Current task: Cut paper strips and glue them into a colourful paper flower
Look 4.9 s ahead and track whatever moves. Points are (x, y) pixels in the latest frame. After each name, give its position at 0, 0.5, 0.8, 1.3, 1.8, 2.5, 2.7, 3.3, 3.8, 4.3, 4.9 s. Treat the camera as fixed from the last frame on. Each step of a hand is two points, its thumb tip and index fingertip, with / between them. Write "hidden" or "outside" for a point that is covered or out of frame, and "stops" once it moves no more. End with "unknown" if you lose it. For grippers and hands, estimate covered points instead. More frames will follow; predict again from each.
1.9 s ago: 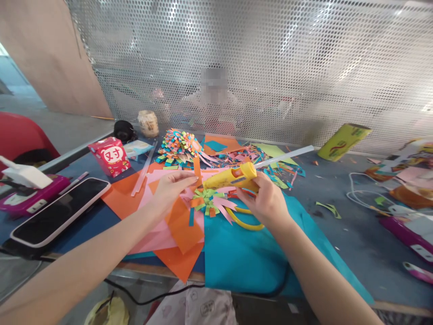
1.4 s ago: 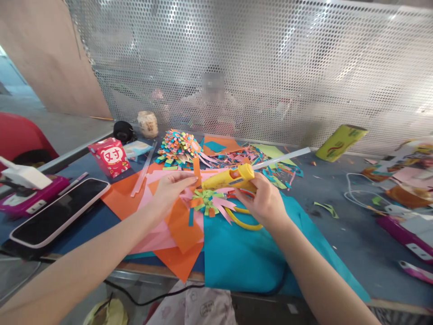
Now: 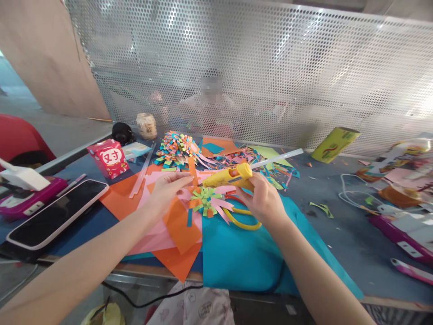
yellow hot glue gun: (234, 174) (264, 169) (262, 182) (267, 187) stops
small colourful paper flower: (208, 200) (208, 200) (208, 200) (197, 191) (211, 195) (204, 206) (202, 208) (205, 206) (207, 205) (206, 204) (208, 202)
orange paper strip: (193, 172) (192, 171) (187, 165) (182, 162) (179, 160) (185, 163) (195, 171) (203, 180) (204, 182) (203, 181) (200, 177)
left hand: (193, 176)/(191, 176) (193, 177)/(190, 174) (189, 172)/(186, 170) (186, 167)/(181, 166) (181, 165)/(178, 163) (188, 170)/(184, 167) (196, 180)/(192, 175) (202, 189)/(199, 186) stops
right hand: (239, 185)/(241, 183) (260, 177)/(271, 171) (257, 180)/(267, 177) (213, 203)/(206, 200) (228, 177)/(219, 185) (211, 210)/(212, 201) (210, 214)/(212, 204) (214, 212)/(215, 203) (214, 211)/(217, 199) stops

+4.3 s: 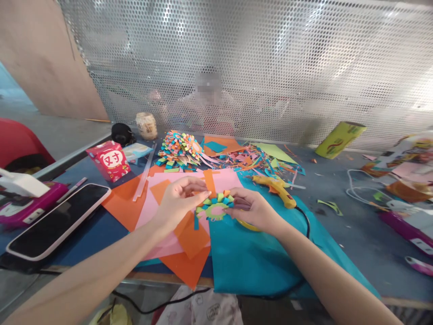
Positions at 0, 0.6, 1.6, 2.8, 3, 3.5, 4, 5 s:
yellow hot glue gun: (275, 187) (275, 187) (275, 187) (275, 187) (275, 187) (273, 184) (283, 154) (248, 167)
small colourful paper flower: (215, 208) (217, 205) (224, 192) (223, 193) (219, 196) (209, 182) (204, 180) (201, 177)
orange paper strip: (210, 183) (207, 179) (229, 214) (208, 229) (218, 231) (227, 206) (224, 197) (220, 194)
left hand: (210, 193)/(204, 187) (211, 192)/(205, 189) (221, 204)/(213, 198) unknown
right hand: (222, 212)/(222, 202) (223, 210)/(224, 200) (238, 214)/(225, 214) (237, 211)/(227, 206) (238, 205)/(228, 201) (265, 187)/(279, 191) (278, 170)/(289, 164) (259, 181)/(255, 172)

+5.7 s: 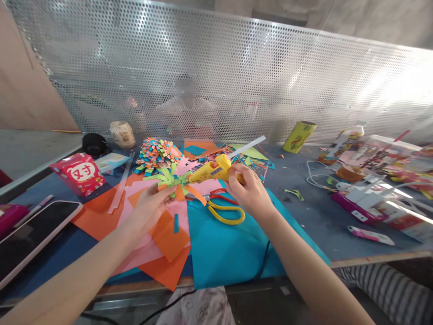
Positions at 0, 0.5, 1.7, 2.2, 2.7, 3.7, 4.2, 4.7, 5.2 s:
yellow hot glue gun: (214, 169) (216, 168) (215, 168) (238, 168) (242, 179) stops
small colourful paper flower: (175, 180) (174, 180) (174, 180) (173, 178) (179, 181) (184, 188) (186, 189) (185, 189) (201, 199)
left hand: (179, 187)/(172, 184) (178, 187)/(172, 184) (178, 187)/(170, 185) (173, 185)/(169, 182) (177, 186)/(175, 185) (184, 192)/(184, 188) (187, 194)/(185, 190) (190, 195)/(186, 192) (194, 200)/(195, 205)
right hand: (230, 180)/(222, 175) (231, 180)/(227, 174) (232, 178)/(228, 173) (237, 177)/(244, 171) (209, 209)/(204, 210) (207, 200)/(198, 191) (204, 203)/(195, 192) (206, 203)/(194, 194) (205, 204)/(207, 197)

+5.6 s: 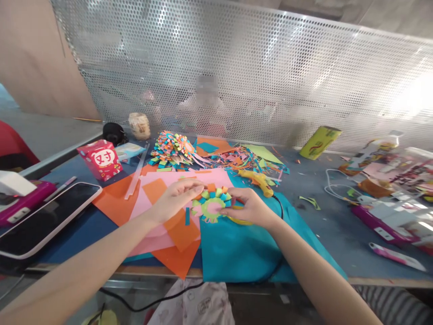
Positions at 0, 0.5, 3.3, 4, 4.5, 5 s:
small colourful paper flower: (212, 204) (210, 208) (207, 194) (209, 201) stops
left hand: (207, 186)/(209, 190) (207, 192)/(207, 191) (206, 200)/(202, 198) (201, 183)/(204, 189) (203, 188)/(202, 191) (203, 189)/(204, 194)
right hand: (218, 211)/(225, 209) (216, 214)/(230, 212) (220, 209)/(216, 209) (214, 204)/(219, 202) (214, 205)/(223, 207) (214, 204)/(227, 207)

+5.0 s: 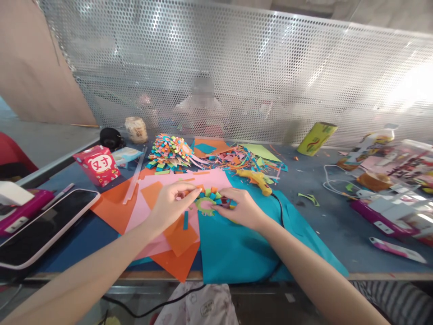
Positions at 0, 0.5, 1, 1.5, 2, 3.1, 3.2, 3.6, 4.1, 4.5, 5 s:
small colourful paper flower: (206, 201) (207, 201) (206, 199) (200, 195) (202, 198) (223, 177) (222, 177) (222, 172) (219, 174) (217, 181) (219, 183)
left hand: (200, 191)/(201, 196) (193, 179)/(199, 180) (205, 195)/(202, 184) (197, 190)/(190, 178) (199, 194)/(193, 181) (180, 180)/(181, 181) (185, 191)/(188, 179) (189, 192)/(192, 186) (176, 186)/(180, 180) (187, 181)/(191, 178) (194, 174)/(199, 166)
right hand: (212, 205)/(225, 208) (214, 204)/(217, 205) (214, 205)/(214, 195) (219, 194)/(218, 193) (215, 199)/(220, 200) (229, 182)/(232, 176) (228, 183)/(231, 177) (229, 179)/(227, 174) (230, 178)/(224, 175) (233, 186)/(222, 180) (252, 179)/(254, 173)

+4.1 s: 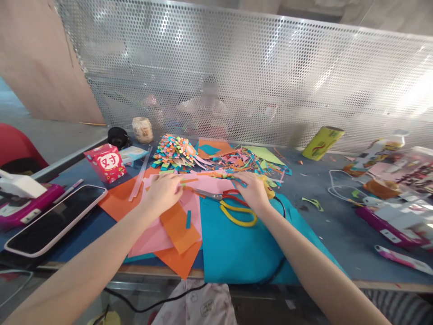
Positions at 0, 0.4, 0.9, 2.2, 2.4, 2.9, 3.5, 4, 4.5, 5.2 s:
yellow hot glue gun: (266, 184) (266, 184) (261, 178) (256, 162) (248, 162) (241, 166) (240, 167) (240, 167) (240, 169) (245, 165)
left hand: (180, 186)/(185, 180) (191, 181)/(195, 178) (199, 174)/(203, 166) (189, 180)/(200, 173) (188, 173)/(198, 167) (189, 174)/(197, 168) (190, 172)/(197, 169) (193, 171)/(198, 167) (193, 171)/(197, 167) (198, 174)/(201, 170)
right hand: (234, 180)/(228, 177) (236, 187)/(226, 181) (256, 181)/(258, 175) (248, 174)/(259, 166) (244, 177)/(255, 167) (244, 178)/(251, 169) (243, 180)/(248, 169) (244, 180)/(248, 169) (242, 181)/(246, 169) (245, 178)/(250, 167)

